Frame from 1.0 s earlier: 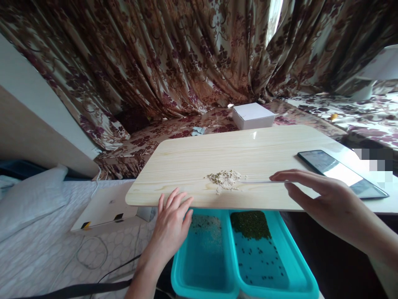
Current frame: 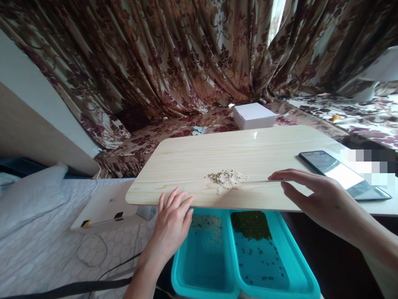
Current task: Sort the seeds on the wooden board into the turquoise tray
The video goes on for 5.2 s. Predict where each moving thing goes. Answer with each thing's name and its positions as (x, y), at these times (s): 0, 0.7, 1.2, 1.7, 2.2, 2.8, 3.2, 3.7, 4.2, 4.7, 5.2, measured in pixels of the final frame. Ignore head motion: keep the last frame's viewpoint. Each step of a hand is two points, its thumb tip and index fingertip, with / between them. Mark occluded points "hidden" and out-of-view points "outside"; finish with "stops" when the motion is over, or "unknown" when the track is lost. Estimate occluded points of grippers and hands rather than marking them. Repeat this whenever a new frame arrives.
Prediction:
white paper card: (260, 181) (259, 182) (256, 182) (258, 184) (258, 189) (251, 191) (266, 207) (268, 189) (235, 188) (212, 208) (262, 183)
right hand: (280, 183)/(267, 182) (276, 180)/(265, 181) (274, 183)/(261, 183) (280, 186)/(265, 185) (280, 188)/(266, 188) (269, 187)/(257, 187) (289, 196)/(276, 200) (289, 193)/(274, 187) (251, 188)/(233, 183) (231, 213)/(212, 211) (280, 194)/(265, 183)

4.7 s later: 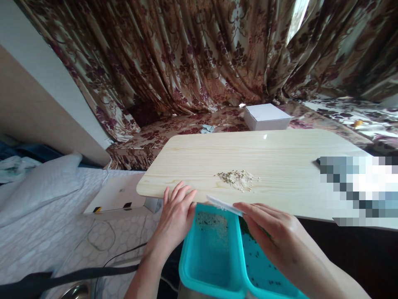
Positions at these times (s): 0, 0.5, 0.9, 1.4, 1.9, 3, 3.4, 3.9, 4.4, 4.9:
white paper card: (226, 206) (280, 186) (281, 184) (258, 189) (280, 197) (249, 178) (263, 179) (266, 178) (266, 179) (267, 183)
right hand: (247, 213)/(227, 209) (300, 198)/(283, 186) (301, 194)/(283, 183) (278, 198)/(261, 189) (297, 211)/(281, 195) (265, 171)/(255, 173) (279, 172)/(268, 174) (283, 171)/(272, 172) (283, 172)/(272, 174) (284, 175)/(273, 177)

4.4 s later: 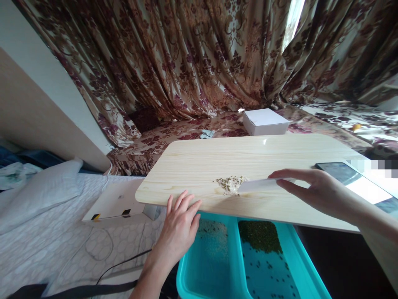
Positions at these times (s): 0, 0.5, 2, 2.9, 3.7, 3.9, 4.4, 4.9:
white paper card: (262, 185) (264, 190) (270, 195) (255, 204) (258, 203) (256, 208) (253, 222) (278, 218)
right hand: (279, 179)/(268, 181) (280, 182)/(270, 184) (292, 198)/(272, 189) (277, 219)/(259, 201) (275, 212)/(260, 198) unknown

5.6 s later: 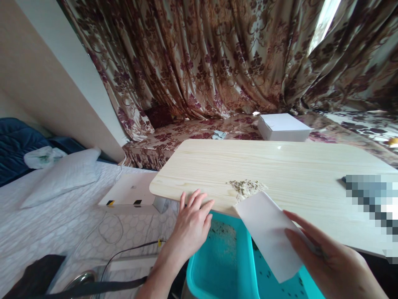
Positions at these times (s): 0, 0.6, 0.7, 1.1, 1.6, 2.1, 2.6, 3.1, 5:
white paper card: (271, 234) (271, 221) (272, 220) (266, 224) (267, 228) (265, 200) (265, 204) (262, 209) hidden
left hand: (206, 212)/(215, 202) (207, 211)/(216, 201) (205, 210)/(215, 200) (199, 208)/(207, 199) (204, 210)/(212, 201) stops
right hand: (290, 232)/(280, 217) (286, 220)/(275, 203) (286, 219)/(275, 202) (280, 217)/(268, 203) (280, 219)/(269, 209) (288, 206)/(271, 202) (291, 208)/(275, 206) (289, 208)/(275, 211) unknown

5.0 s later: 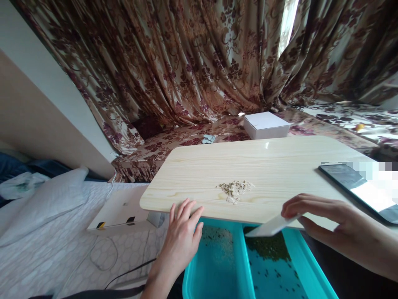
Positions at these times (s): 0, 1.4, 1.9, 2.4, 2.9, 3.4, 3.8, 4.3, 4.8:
white paper card: hidden (245, 215) (245, 216) (245, 216) (243, 214) (242, 212) (234, 209) (237, 221) (257, 202)

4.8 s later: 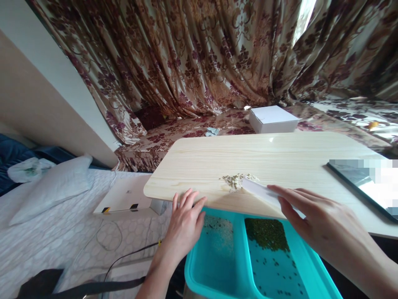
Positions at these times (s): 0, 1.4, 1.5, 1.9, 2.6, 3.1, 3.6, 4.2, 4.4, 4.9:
white paper card: (264, 194) (251, 203) (249, 206) (254, 194) (250, 198) (254, 199) (260, 195) (264, 200) (274, 197) (272, 198)
right hand: (283, 197)/(263, 187) (281, 211)/(260, 205) (279, 213)/(259, 207) (283, 198)/(264, 195) (280, 198)/(260, 199) (281, 197)/(266, 199) (283, 188)/(271, 191) (285, 189)/(275, 196) (293, 185)/(283, 192) (291, 184)/(280, 191)

